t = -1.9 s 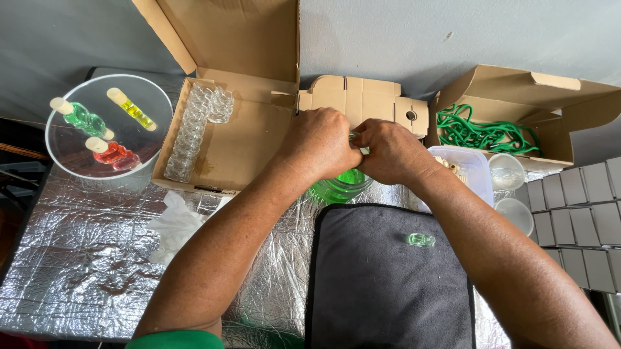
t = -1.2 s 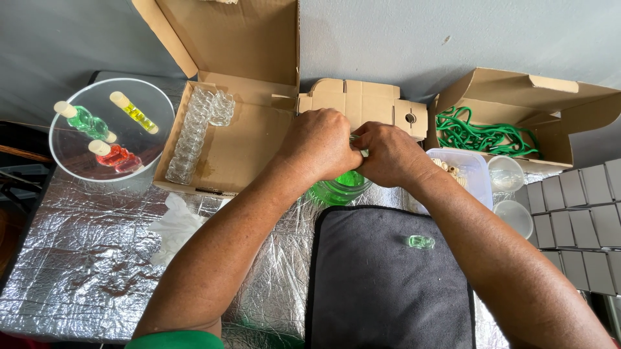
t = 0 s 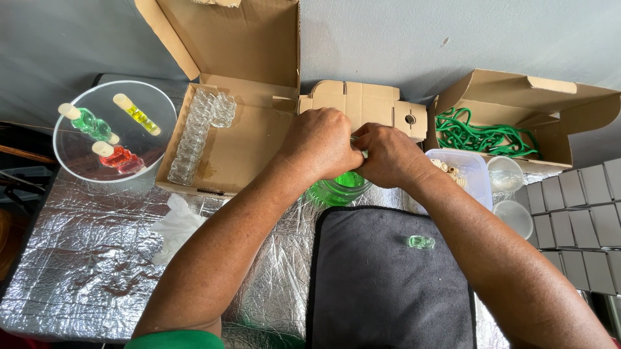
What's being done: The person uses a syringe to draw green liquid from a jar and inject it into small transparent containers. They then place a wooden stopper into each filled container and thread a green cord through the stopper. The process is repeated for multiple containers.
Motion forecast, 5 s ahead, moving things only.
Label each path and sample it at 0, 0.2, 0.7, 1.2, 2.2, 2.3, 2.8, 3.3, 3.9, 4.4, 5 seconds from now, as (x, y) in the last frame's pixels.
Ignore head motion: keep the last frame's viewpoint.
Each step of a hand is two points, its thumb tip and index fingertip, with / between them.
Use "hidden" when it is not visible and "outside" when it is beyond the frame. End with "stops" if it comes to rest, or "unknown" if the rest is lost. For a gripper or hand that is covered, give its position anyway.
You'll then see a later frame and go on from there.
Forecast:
right hand: (357, 164)/(346, 156) (357, 164)/(346, 157) (356, 165)/(347, 158) (354, 166)/(348, 158) (350, 166)/(350, 160) (349, 165)/(351, 160) (346, 166)/(350, 161) stops

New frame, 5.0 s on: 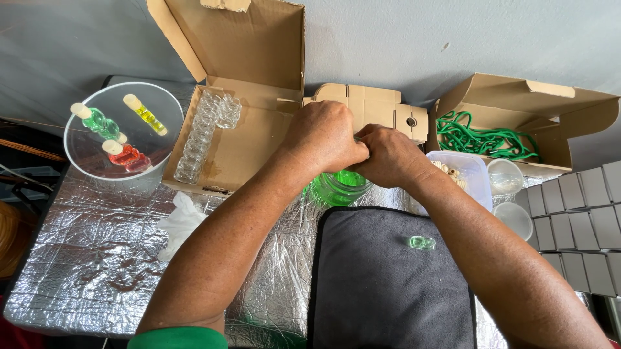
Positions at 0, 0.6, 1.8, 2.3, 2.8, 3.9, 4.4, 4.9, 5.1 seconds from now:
clear plastic syringe: hidden hidden (352, 164) (386, 142) (415, 147) (488, 202) (465, 200) (455, 205) (455, 203)
left hand: (361, 141)/(339, 135) (361, 142)/(339, 135) (368, 137)/(350, 142) (434, 277)/(413, 268) (419, 260)/(414, 228) (427, 223)/(436, 223) (428, 212)/(439, 234) stops
right hand: (345, 166)/(352, 163) (345, 166)/(352, 163) (352, 153)/(357, 143) (377, 150)/(376, 148) (415, 134)/(408, 138) (496, 187)/(481, 179) (476, 186)/(464, 178) (446, 203)/(489, 147) (448, 199)/(488, 146)

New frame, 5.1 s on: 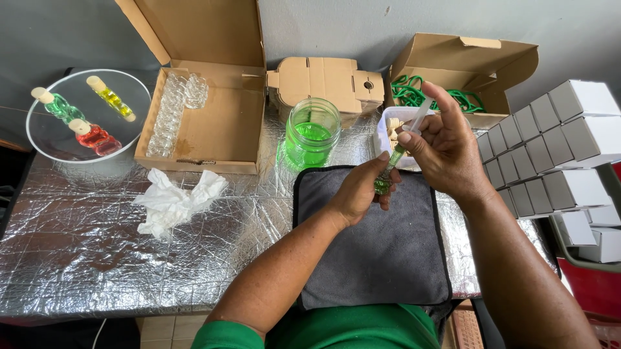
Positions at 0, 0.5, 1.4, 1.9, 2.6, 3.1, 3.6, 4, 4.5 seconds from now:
right hand: (401, 136)/(428, 82) (402, 135)/(425, 84) (403, 135)/(422, 86) (404, 135)/(421, 87) (402, 133)/(417, 90) (402, 132)/(414, 92) (403, 128)/(414, 91) (402, 128)/(411, 94) (401, 128)/(408, 98)

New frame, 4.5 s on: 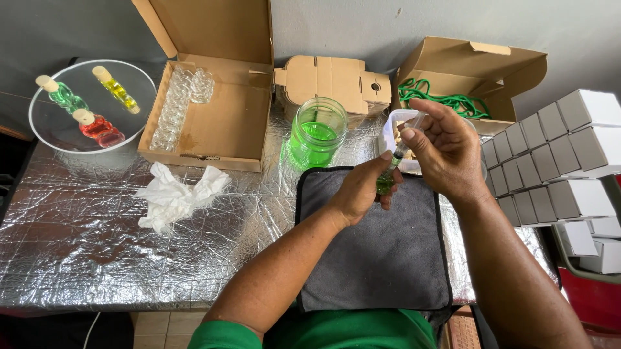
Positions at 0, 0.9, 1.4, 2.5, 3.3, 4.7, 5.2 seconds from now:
clear plastic syringe: (406, 142) (403, 143) (402, 145) (401, 143) (432, 163) (466, 124) (463, 139)
small clear glass bottle: (384, 183) (383, 181) (383, 181) (382, 179) (404, 187) (389, 184) (385, 175)
left hand: (388, 154)/(401, 182) (385, 152)/(399, 180) (385, 152)/(399, 180) (386, 152)/(398, 175) (415, 200)/(411, 185) (397, 192)/(394, 180) (394, 183)/(389, 173)
right hand: (409, 130)/(417, 100) (409, 127)/(416, 100) (407, 126)/(413, 101) (405, 128)/(411, 106) (436, 165)/(434, 138) (471, 124)/(469, 115) (483, 152)/(483, 145)

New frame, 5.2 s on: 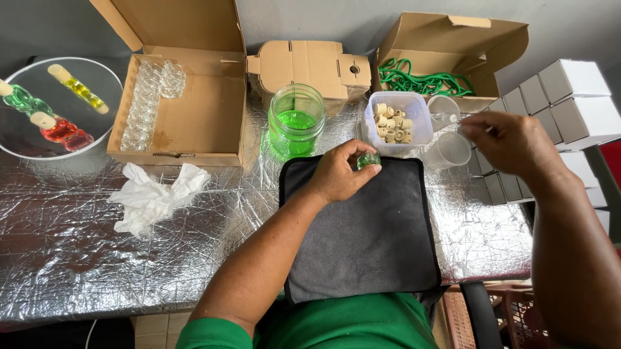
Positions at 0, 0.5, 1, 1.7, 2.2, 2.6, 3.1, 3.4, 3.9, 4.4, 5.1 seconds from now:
small clear glass bottle: (368, 161) (364, 155) (371, 170) stops
left hand: (377, 168)/(373, 158) (373, 162)/(368, 153) (380, 177)/(376, 163) stops
right hand: (466, 130)/(465, 123) (450, 151)/(447, 159) (447, 148)/(455, 160) (432, 168)/(445, 160) (439, 161)/(440, 160) (440, 170)/(438, 152) (441, 169)/(442, 159) (444, 166)/(440, 160) (441, 162)/(444, 165) (440, 163)/(447, 160) (444, 163)/(453, 162)

